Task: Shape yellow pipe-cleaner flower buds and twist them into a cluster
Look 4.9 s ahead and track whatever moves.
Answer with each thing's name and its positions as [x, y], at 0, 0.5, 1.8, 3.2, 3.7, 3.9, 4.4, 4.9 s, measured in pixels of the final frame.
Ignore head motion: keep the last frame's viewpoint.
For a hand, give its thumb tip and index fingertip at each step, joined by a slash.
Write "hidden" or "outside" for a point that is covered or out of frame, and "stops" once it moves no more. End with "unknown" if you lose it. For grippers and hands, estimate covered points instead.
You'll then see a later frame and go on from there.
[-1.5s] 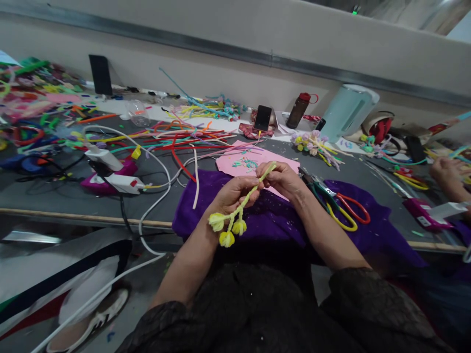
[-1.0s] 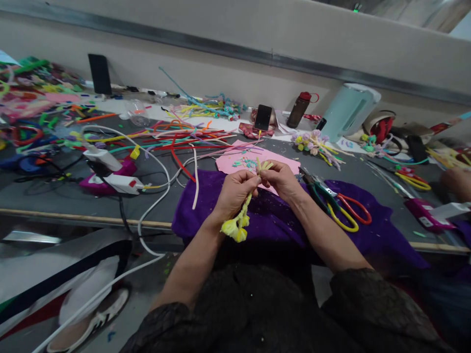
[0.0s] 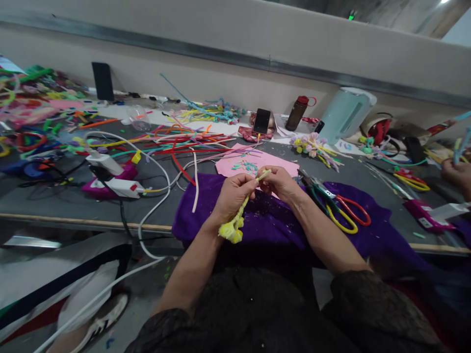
yellow pipe-cleaner flower bud cluster: [238, 216] [238, 218] [238, 214] [235, 214] [243, 221] [241, 215] [231, 219] [230, 221]
right hand: [260, 179]/[260, 180] [259, 179]/[261, 182] [263, 183]/[263, 184] [259, 180]/[260, 176] [259, 177]/[261, 178] [260, 182]/[258, 176] [261, 188]/[258, 184] [262, 189]/[261, 186]

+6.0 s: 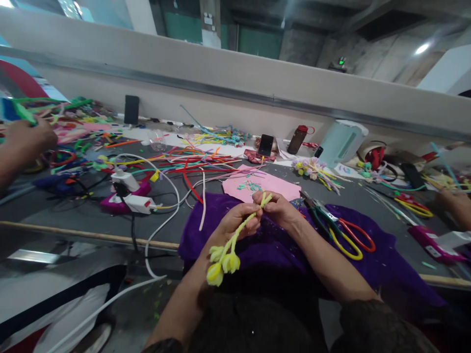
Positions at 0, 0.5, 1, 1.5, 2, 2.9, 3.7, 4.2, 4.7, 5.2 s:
yellow pipe-cleaner flower bud cluster: [233, 240] [232, 242] [243, 242] [249, 238] [251, 233] [265, 228] [249, 224] [245, 225] [244, 223] [250, 228]
left hand: [258, 209]/[261, 217] [260, 210]/[260, 217] [259, 205]/[257, 213] [259, 198]/[262, 207] [266, 200]/[264, 205] [276, 191]/[276, 201] [272, 195]/[272, 199] [272, 197]/[270, 202] [272, 196]/[267, 201] [272, 195]/[269, 198]
right hand: [265, 210]/[260, 202] [265, 208]/[265, 200] [260, 203]/[263, 203] [265, 203]/[264, 202] [268, 198]/[268, 199] [278, 190]/[278, 193] [277, 197]/[271, 185] [275, 198]/[272, 194] [275, 194]/[274, 195] [272, 192]/[273, 188]

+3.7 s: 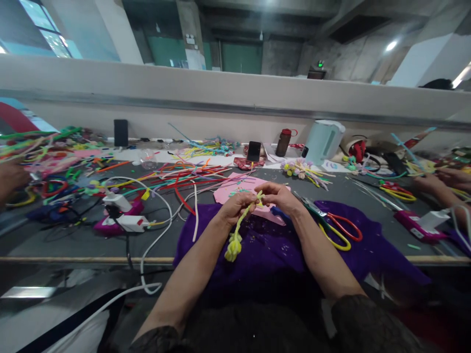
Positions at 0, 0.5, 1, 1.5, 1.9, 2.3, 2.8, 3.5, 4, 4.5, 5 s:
right hand: [262, 201]/[256, 190] [261, 202]/[257, 199] [260, 198]/[260, 199] [258, 196]/[259, 193] [259, 193]/[258, 190] [259, 197]/[256, 188] [257, 198]/[258, 196] [258, 194]/[258, 195] [258, 196]/[263, 200] [259, 198]/[255, 186] [261, 206]/[255, 196]

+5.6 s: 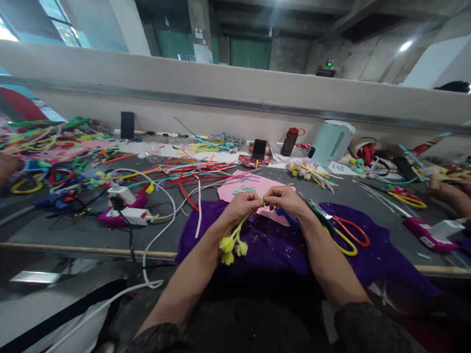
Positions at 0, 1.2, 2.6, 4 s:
yellow pipe-cleaner flower bud cluster: [236, 232] [233, 229] [232, 233] [248, 227]
right hand: [265, 201]/[266, 202] [264, 200]/[263, 201] [263, 198]/[260, 196] [266, 188]/[263, 192]

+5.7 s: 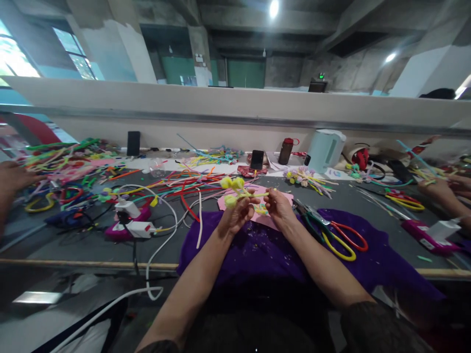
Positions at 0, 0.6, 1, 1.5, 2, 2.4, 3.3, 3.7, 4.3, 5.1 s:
yellow pipe-cleaner flower bud cluster: [240, 192] [241, 189] [243, 189] [240, 191] [236, 193] [240, 192] [233, 192] [251, 201] stops
left hand: [250, 198]/[253, 191] [248, 196]/[251, 194] [250, 196]/[252, 197] [246, 194]/[249, 196] [239, 191]/[243, 191] [246, 194]/[250, 194] [241, 194]/[243, 195] [256, 202]/[257, 208] [254, 201]/[253, 199] [254, 201]/[253, 195]
right hand: [269, 189]/[267, 193] [253, 205]/[252, 206] [251, 207]/[252, 211] [248, 207]/[250, 217] [256, 199]/[250, 216] [252, 201]/[247, 212] [247, 212]/[248, 225] [255, 200]/[253, 201] stops

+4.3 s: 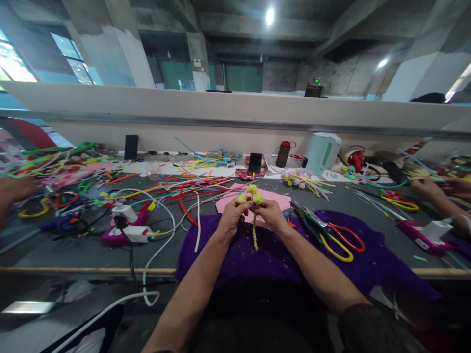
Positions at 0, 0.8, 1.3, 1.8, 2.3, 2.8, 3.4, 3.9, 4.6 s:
yellow pipe-cleaner flower bud cluster: [252, 205] [252, 204] [261, 196] [264, 194] [262, 191] [259, 191] [260, 191] [259, 193] [249, 200]
left hand: [252, 203]/[251, 201] [252, 204]/[251, 198] [261, 213]/[260, 214] [260, 209]/[259, 214] [261, 208]/[260, 216] [262, 209]/[262, 215] [260, 214]/[261, 218] [260, 212]/[261, 207] [249, 202]/[249, 200]
right hand: [250, 207]/[251, 206] [253, 205]/[252, 204] [258, 199]/[258, 198] [260, 198]/[259, 198] [260, 197]/[257, 197] [257, 199]/[258, 200] [258, 200]/[258, 202] [257, 200]/[257, 203] [249, 207]/[250, 209]

